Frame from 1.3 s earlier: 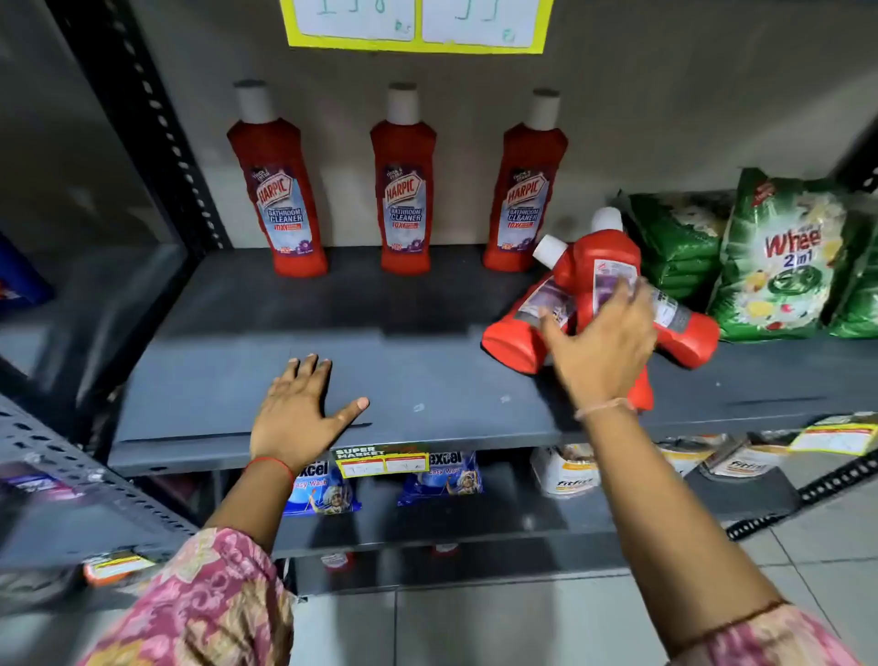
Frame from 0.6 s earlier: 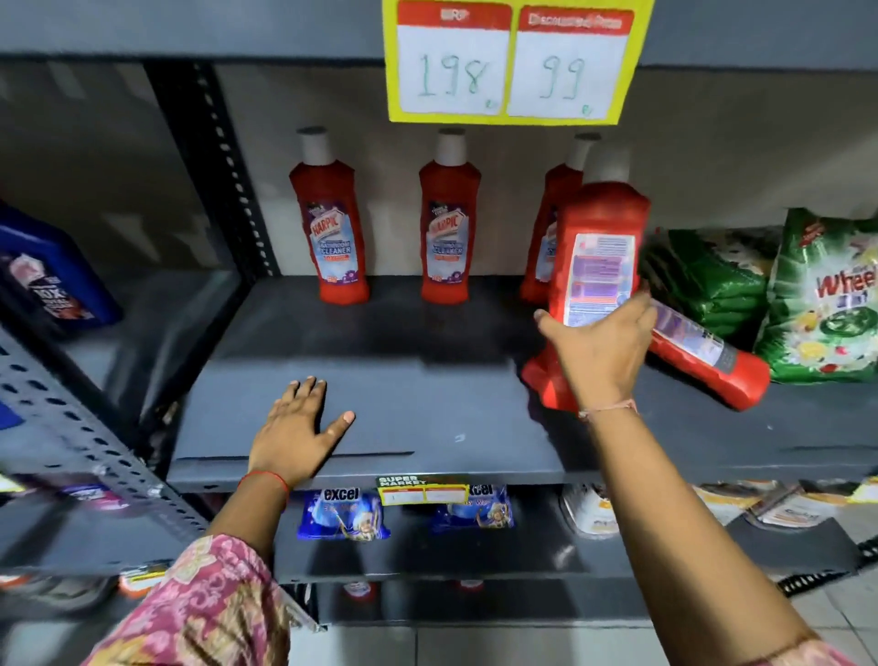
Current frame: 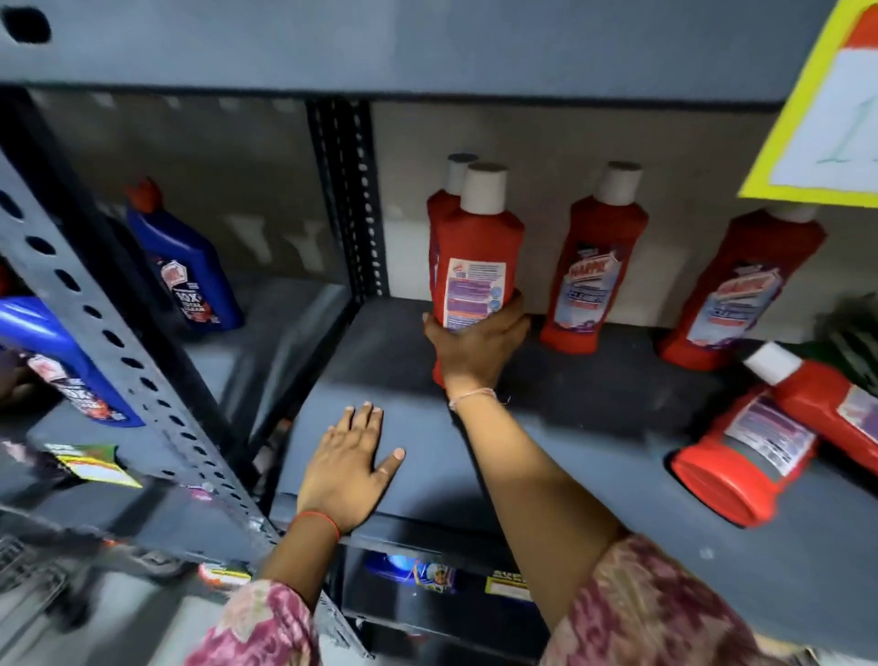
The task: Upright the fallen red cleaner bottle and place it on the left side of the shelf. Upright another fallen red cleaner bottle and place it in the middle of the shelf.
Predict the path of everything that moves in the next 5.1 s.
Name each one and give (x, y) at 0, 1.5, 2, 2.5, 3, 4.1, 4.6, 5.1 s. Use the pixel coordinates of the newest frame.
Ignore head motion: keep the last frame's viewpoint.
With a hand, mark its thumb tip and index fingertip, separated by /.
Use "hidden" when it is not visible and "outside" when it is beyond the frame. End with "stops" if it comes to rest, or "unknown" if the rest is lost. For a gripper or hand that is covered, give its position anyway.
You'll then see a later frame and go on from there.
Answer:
red Harpic cleaner bottle: (475, 284) (444, 294) (638, 322) stops
red Harpic cleaner bottle: (848, 412) (848, 412) (848, 412) (812, 411) (809, 423) (592, 302) (581, 297) (590, 312)
left hand: (400, 445)/(376, 399) (398, 443)/(375, 400) (443, 450)/(415, 407) (568, 482)/(537, 427) (566, 481)/(537, 427) (469, 454)/(446, 406) stops
right hand: (424, 315)/(513, 297) (441, 372)/(454, 346) (556, 430)/(598, 376) (834, 464)/outside (857, 491)/outside (534, 348)/(632, 340) (528, 376)/(601, 345) (578, 398)/(583, 372)

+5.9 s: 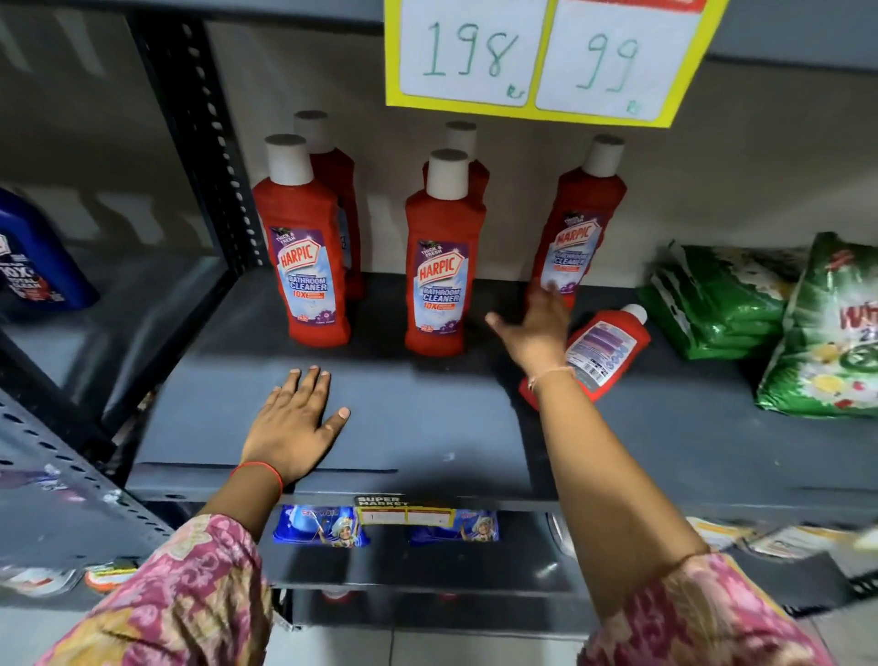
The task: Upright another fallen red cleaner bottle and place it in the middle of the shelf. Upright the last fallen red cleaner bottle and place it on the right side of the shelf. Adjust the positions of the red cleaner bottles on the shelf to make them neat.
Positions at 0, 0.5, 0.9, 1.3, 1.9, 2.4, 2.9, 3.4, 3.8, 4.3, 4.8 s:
red Harpic cleaner bottle: (442, 262) (442, 262) (442, 262) (442, 262) (442, 262) (442, 262) (442, 262) (442, 262) (442, 262) (442, 262) (388, 282)
red Harpic cleaner bottle: (593, 357) (529, 328) (529, 282) (528, 284) (529, 288) (529, 288) (529, 285) (556, 352) (566, 365) (573, 381) (573, 381)
left hand: (343, 404)/(321, 365) (393, 402)/(364, 367) (384, 425)/(355, 384) (385, 425)/(356, 383) (384, 425)/(357, 385) (384, 425)/(357, 385) (383, 426)/(356, 385) (383, 429)/(357, 391) (382, 430)/(355, 392) (304, 425)/(282, 391) (272, 418)/(251, 383)
right hand: (489, 313)/(538, 286) (492, 332)/(571, 322) (478, 321)/(561, 291) (471, 333)/(561, 320) (486, 362)/(524, 338) (521, 362)/(520, 330) (511, 361)/(519, 328) (542, 443)/(541, 401) (545, 465)/(551, 416) (377, 427)/(408, 370) (374, 372)/(390, 343)

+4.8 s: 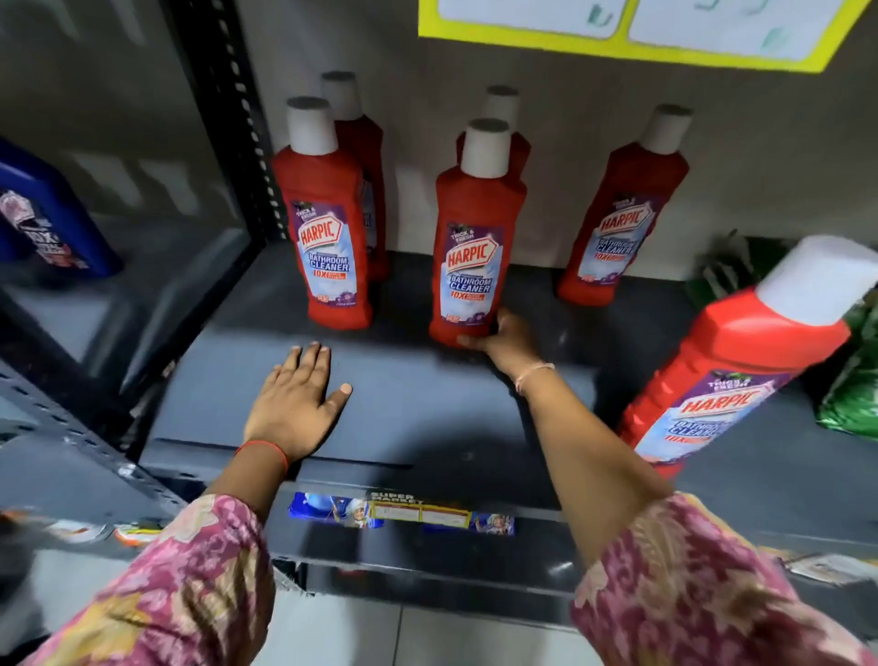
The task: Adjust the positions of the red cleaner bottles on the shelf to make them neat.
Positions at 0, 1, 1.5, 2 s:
red Harpic cleaner bottle: (325, 227) (325, 227) (330, 225) (312, 273)
red Harpic cleaner bottle: (475, 244) (486, 332) (518, 334) (518, 334)
left hand: (344, 380)/(323, 341) (340, 382)/(322, 345) (254, 377)/(244, 339) (253, 377)/(243, 340)
right hand: (450, 342)/(468, 312) (469, 435)/(525, 378) (312, 324)/(358, 279) (301, 377)/(325, 338)

